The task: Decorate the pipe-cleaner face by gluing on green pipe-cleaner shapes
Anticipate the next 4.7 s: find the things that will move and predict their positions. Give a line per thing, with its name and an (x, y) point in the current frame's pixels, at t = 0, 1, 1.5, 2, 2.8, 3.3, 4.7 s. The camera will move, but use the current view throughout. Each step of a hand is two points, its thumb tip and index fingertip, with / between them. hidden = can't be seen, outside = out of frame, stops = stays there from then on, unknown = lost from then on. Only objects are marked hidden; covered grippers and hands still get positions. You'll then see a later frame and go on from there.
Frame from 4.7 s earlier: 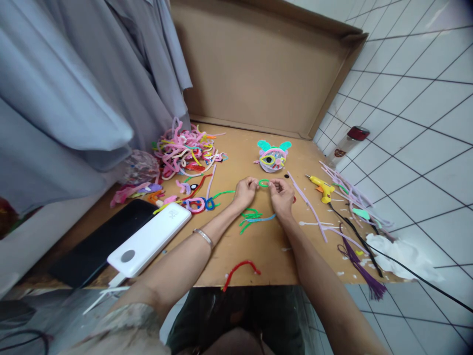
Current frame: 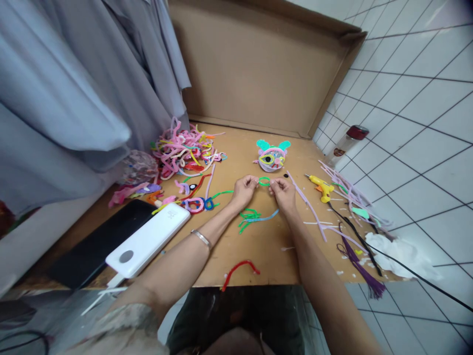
small green pipe-cleaner loop: (264, 181) (265, 183) (260, 179) (253, 176) stops
yellow hot glue gun: (322, 185) (322, 185) (321, 183) (305, 161) (285, 172) stops
left hand: (259, 178)/(256, 187) (264, 186)/(268, 186) (265, 179)/(262, 184) (258, 175)/(256, 177) (259, 173)/(258, 179) stops
right hand: (270, 179)/(270, 184) (285, 183)/(282, 187) (316, 190)/(326, 192) (296, 170)/(303, 170) (282, 179)/(288, 176) stops

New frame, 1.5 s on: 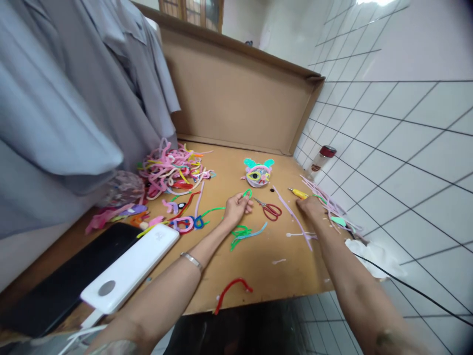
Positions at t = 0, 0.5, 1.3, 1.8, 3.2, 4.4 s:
yellow hot glue gun: (302, 195) (286, 177) (270, 187) stops
right hand: (298, 201)/(307, 203) (280, 185)/(286, 184) (268, 193)/(273, 191) stops

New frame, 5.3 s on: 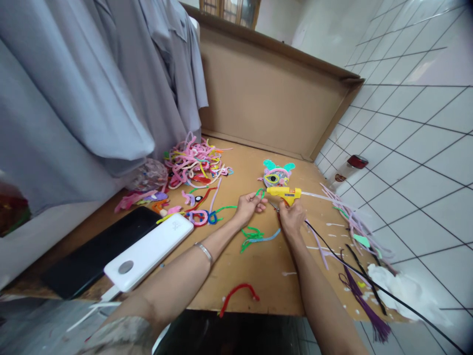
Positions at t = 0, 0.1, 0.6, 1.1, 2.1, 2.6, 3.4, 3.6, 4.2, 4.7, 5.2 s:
small green pipe-cleaner loop: (260, 194) (261, 194) (256, 190) (253, 186) (252, 187) stops
left hand: (265, 192)/(264, 200) (265, 193)/(265, 200) (261, 190)/(261, 195) (260, 187)/(261, 189) (257, 187)/(262, 190) stops

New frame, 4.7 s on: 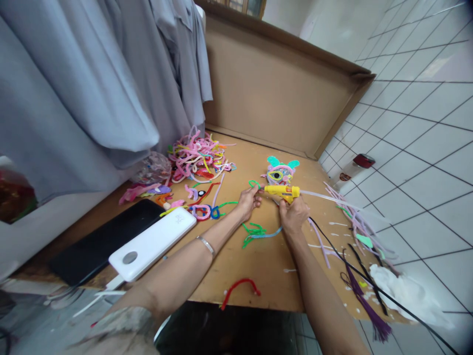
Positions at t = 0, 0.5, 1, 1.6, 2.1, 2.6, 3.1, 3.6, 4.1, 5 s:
yellow hot glue gun: (284, 192) (283, 192) (283, 192) (286, 191) (283, 192) (285, 191) (286, 190) (287, 191) (287, 191) (335, 207)
right hand: (285, 200)/(287, 200) (285, 200)/(287, 199) (286, 200)/(288, 199) (285, 199)/(289, 197) (284, 200)/(288, 197) (285, 199)/(289, 198) (285, 199)/(290, 196) (285, 199)/(290, 197) (285, 199)/(291, 196) (330, 213)/(338, 212)

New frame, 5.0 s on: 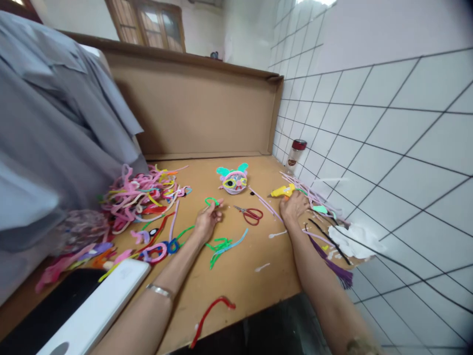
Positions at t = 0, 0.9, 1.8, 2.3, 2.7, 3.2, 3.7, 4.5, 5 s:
small green pipe-cleaner loop: (212, 201) (217, 203) (227, 199) (227, 200) (226, 201) (226, 201) (227, 200) (225, 201) (221, 201)
left hand: (217, 201)/(222, 202) (221, 205)/(226, 207) (220, 209)/(215, 194) (218, 205)/(219, 204) (219, 205)/(221, 203) (219, 205)/(222, 202) (223, 207)/(227, 202) (223, 207)/(225, 206) (220, 206)/(221, 206)
right hand: (286, 197)/(293, 193) (279, 195)/(281, 190) (227, 201)/(229, 203) (228, 203)/(230, 206) (228, 204)/(230, 205) (227, 204)/(229, 204) (227, 205)/(229, 204) (225, 205)/(225, 207) unknown

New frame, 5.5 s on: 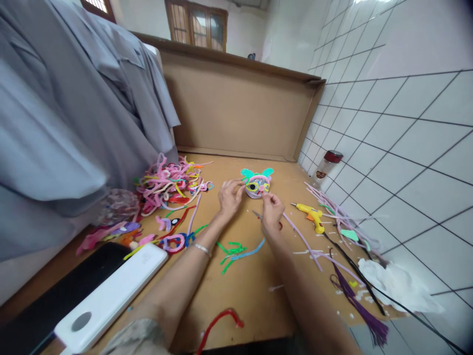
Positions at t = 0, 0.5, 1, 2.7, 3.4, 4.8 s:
right hand: (265, 193)/(261, 198) (263, 186)/(261, 178) (257, 188)/(255, 182) stops

